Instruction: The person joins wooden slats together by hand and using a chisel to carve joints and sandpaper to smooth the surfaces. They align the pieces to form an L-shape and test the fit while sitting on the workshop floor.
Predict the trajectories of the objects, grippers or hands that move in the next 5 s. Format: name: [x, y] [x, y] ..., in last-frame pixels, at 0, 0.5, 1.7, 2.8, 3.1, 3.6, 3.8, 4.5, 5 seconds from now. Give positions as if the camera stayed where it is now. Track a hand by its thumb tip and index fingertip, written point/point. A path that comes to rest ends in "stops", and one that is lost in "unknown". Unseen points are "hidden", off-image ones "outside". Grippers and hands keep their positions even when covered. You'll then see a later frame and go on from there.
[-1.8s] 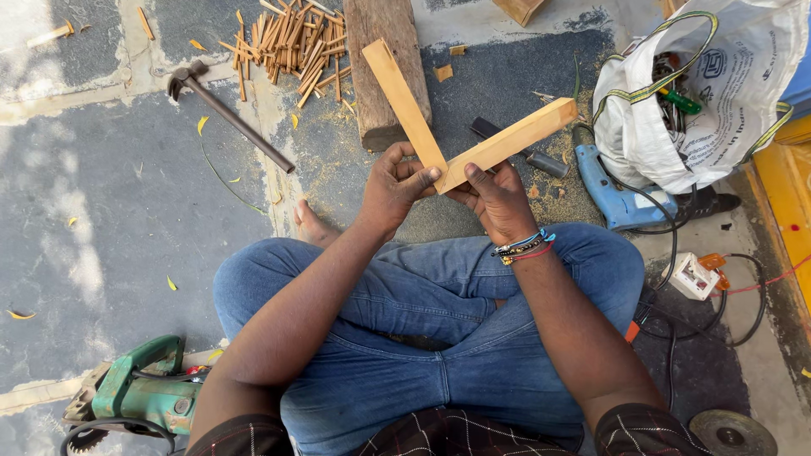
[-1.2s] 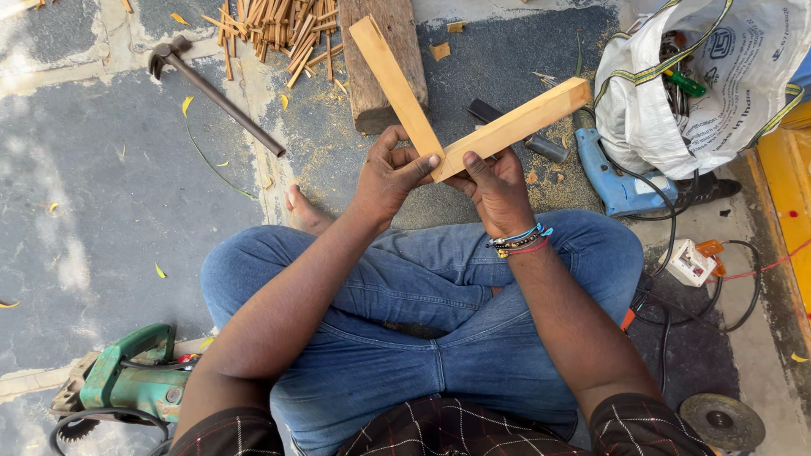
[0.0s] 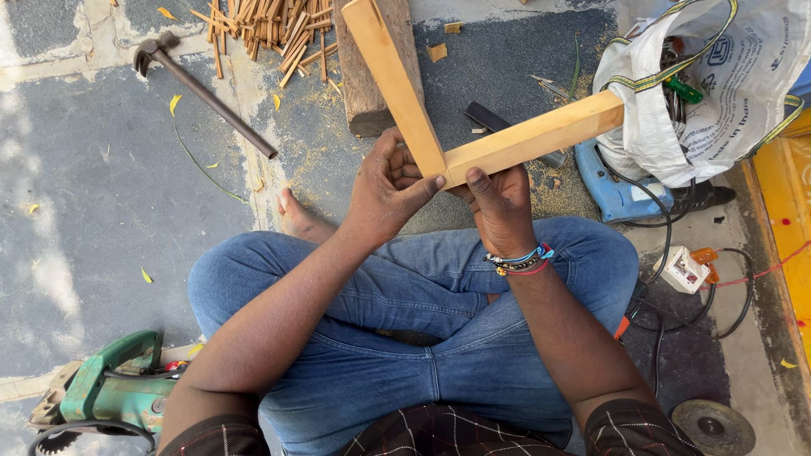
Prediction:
light wooden slat with mitred end: [395, 86] [393, 88] [368, 262] [371, 264] [369, 142] [397, 118] [398, 129] stops
light wooden slat with mitred end: [532, 138] [513, 138] [557, 286] [555, 258] [558, 188] [493, 142] [489, 144] [486, 147] [493, 141]
left hand: [439, 177]/[425, 135] [435, 176]/[418, 141] [458, 214]/[462, 190] [451, 205]/[458, 178] [438, 199]/[440, 181] [432, 170]/[435, 175] [431, 168]/[430, 178] [436, 167]/[436, 178] [437, 164]/[434, 177]
right hand: [475, 170]/[472, 152] [467, 165]/[464, 155] [501, 251]/[516, 221] [498, 236]/[505, 200] [472, 204]/[481, 183] [469, 163]/[455, 163] [468, 159]/[456, 161] stops

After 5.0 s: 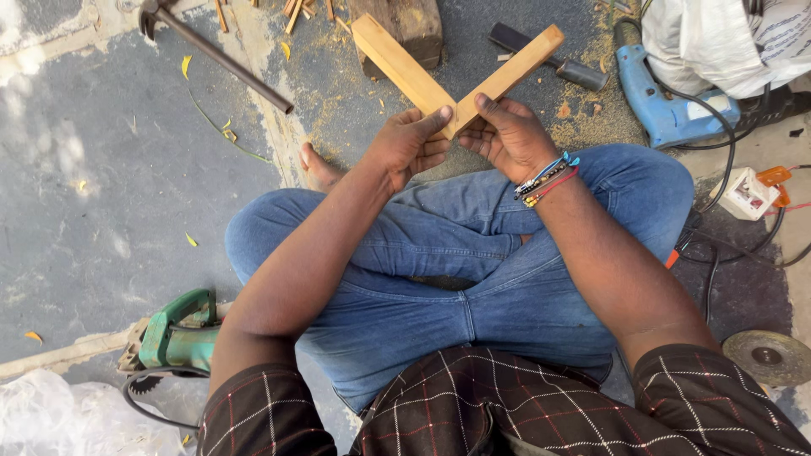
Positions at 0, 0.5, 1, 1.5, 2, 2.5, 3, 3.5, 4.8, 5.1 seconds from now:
light wooden slat with mitred end: [404, 73] [403, 50] [403, 42] [406, 39] [405, 43] [398, 38] [407, 54] [390, 43] [426, 113] [452, 106]
light wooden slat with mitred end: [507, 77] [519, 67] [532, 60] [537, 59] [534, 59] [533, 54] [532, 52] [523, 54] [477, 119] [474, 112]
left hand: [446, 109]/[445, 124] [453, 113]/[452, 116] [458, 118]/[453, 114] [460, 115]/[454, 110] [458, 114]/[453, 109] [455, 116]/[451, 106] [451, 115]/[448, 101] [448, 117]/[444, 105] [452, 154]/[453, 153] [458, 153]/[461, 149]
right hand: [483, 97]/[470, 108] [489, 96]/[477, 97] [491, 98]/[478, 94] [493, 97]/[480, 92] [493, 97]/[480, 91] [489, 95]/[479, 89] [487, 92]/[477, 86] [478, 96]/[470, 89] [483, 158]/[489, 134] [479, 166]/[474, 143]

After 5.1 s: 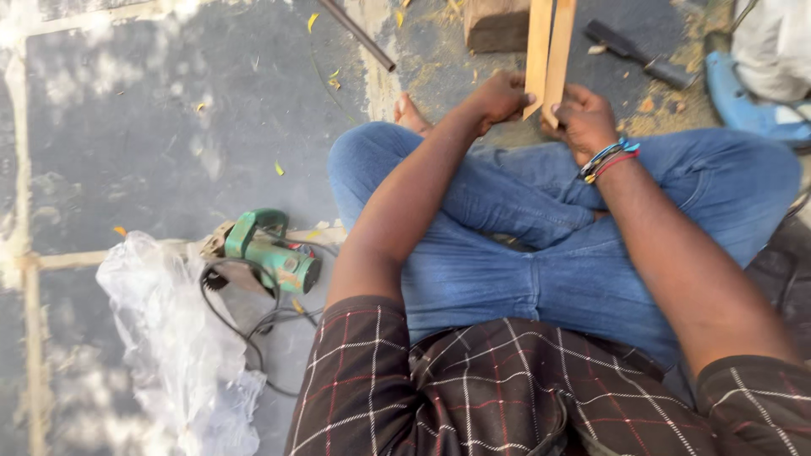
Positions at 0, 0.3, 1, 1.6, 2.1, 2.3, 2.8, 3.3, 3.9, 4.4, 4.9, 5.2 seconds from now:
light wooden slat with mitred end: [539, 53] [527, 78] outside outside outside outside outside stops
light wooden slat with mitred end: [559, 58] [546, 89] [540, 0] outside outside outside outside outside outside stops
left hand: [535, 97]/[537, 96] [528, 116]/[516, 122] [531, 20]/[529, 26] [522, 2]/[514, 7] [503, 1]/[495, 5] [516, 17]/[502, 3] outside outside outside outside stops
right hand: [553, 108]/[551, 90] [542, 116]/[535, 110] [532, 25]/[527, 10] outside/[522, 0] [520, 0]/[515, 1] outside/[519, 1] [506, 4]/outside [499, 3]/outside [503, 8]/outside stops

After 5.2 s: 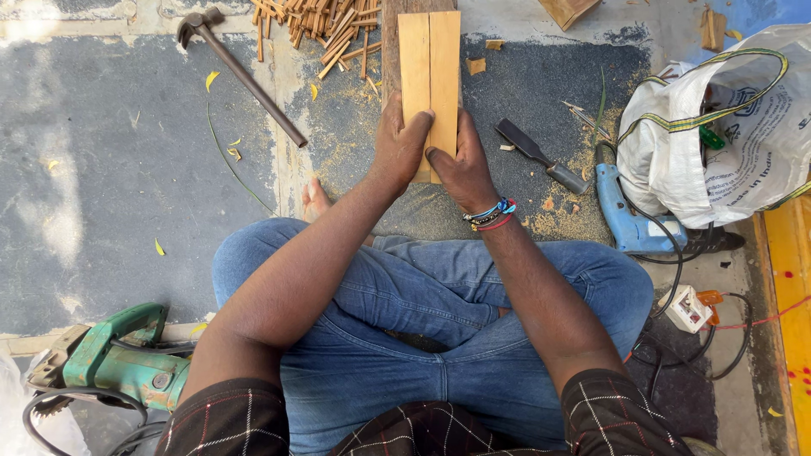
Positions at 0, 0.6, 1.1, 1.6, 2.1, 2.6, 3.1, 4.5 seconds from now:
light wooden slat with mitred end: [414, 94] [410, 94] [409, 93] [407, 95] [413, 97] [403, 130] [415, 172] [400, 153]
light wooden slat with mitred end: [445, 94] [439, 82] [438, 81] [436, 84] [441, 92] [427, 123] [522, 221] [499, 209]
left hand: [426, 114]/[421, 96] [421, 114]/[418, 95] [419, 114]/[416, 95] [419, 115]/[416, 95] [422, 114]/[417, 97] [415, 132]/[415, 126] [412, 180]/[421, 186] [416, 168]/[418, 163]
right hand: [430, 151]/[439, 107] [426, 149]/[435, 105] [424, 154]/[433, 103] [419, 152]/[432, 105] [430, 153]/[435, 105] [427, 181]/[446, 130] [518, 276]/[522, 235] [481, 184]/[498, 169]

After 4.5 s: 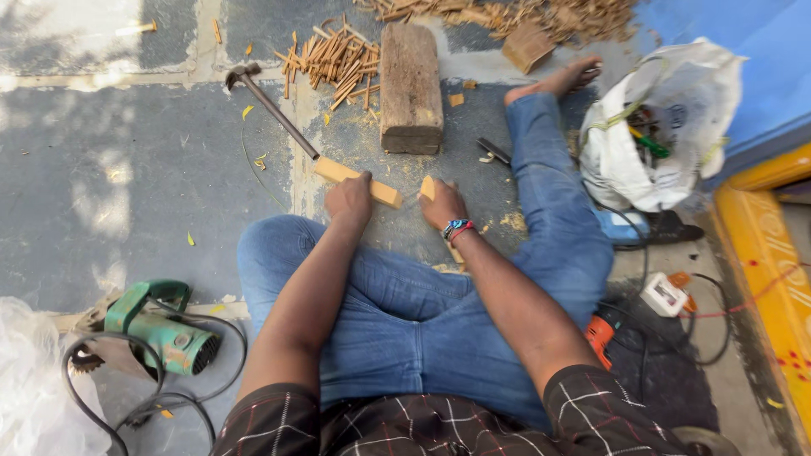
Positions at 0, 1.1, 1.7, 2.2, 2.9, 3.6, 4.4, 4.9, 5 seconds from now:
light wooden slat with mitred end: [357, 182] [353, 203] [350, 209] [350, 209] [354, 214] [361, 228] stops
light wooden slat with mitred end: [444, 222] [408, 222] stops
wide steel chisel with dark handle: [498, 153] [456, 155] [400, 105] [249, 181] [237, 181] stops
left hand: [365, 185]/[367, 182] [369, 196]/[349, 173] [382, 184]/[360, 136] [252, 202]/[251, 191] [350, 197]/[339, 169] [368, 223]/[370, 194] stops
right hand: [420, 196]/[433, 184] [455, 152]/[455, 149] [404, 111]/[410, 109] [438, 157]/[458, 152] [381, 224]/[380, 185] [382, 220]/[372, 193] [382, 222]/[379, 201] stops

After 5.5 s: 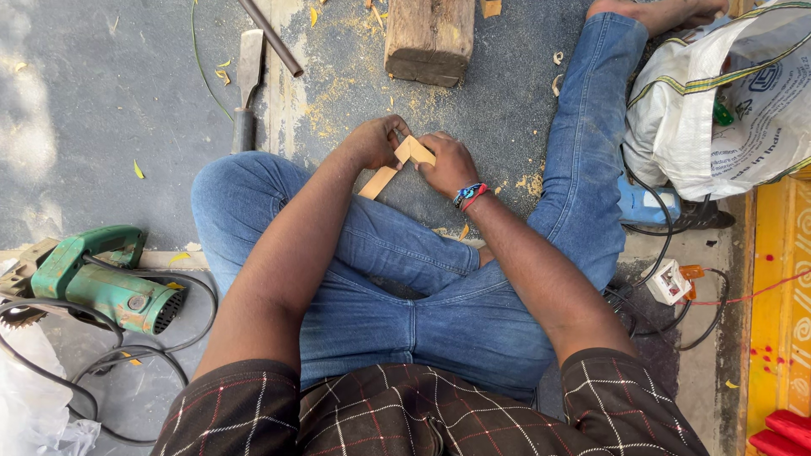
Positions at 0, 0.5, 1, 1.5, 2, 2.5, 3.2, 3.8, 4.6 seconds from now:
light wooden slat with mitred end: [384, 171] [383, 172] [381, 173] [380, 166] [381, 127] [379, 125] [380, 124] [378, 130] [367, 155]
light wooden slat with mitred end: [435, 170] [433, 170] [432, 168] [432, 165] [456, 131] [459, 130] [456, 129] [454, 133] [446, 179]
left hand: [402, 171]/[406, 140] [400, 172]/[405, 142] [401, 171]/[405, 143] [401, 172]/[398, 142] [418, 131]/[428, 99] [424, 123]/[424, 93] [428, 120]/[417, 95] [429, 123]/[417, 98] [418, 133]/[415, 122]
right hand: [418, 165]/[418, 143] [418, 166]/[419, 147] [416, 165]/[419, 150] [415, 165]/[418, 147] [437, 132]/[448, 110] [435, 124]/[439, 105] [432, 123]/[438, 104] [432, 128]/[437, 106] [422, 151]/[425, 130]

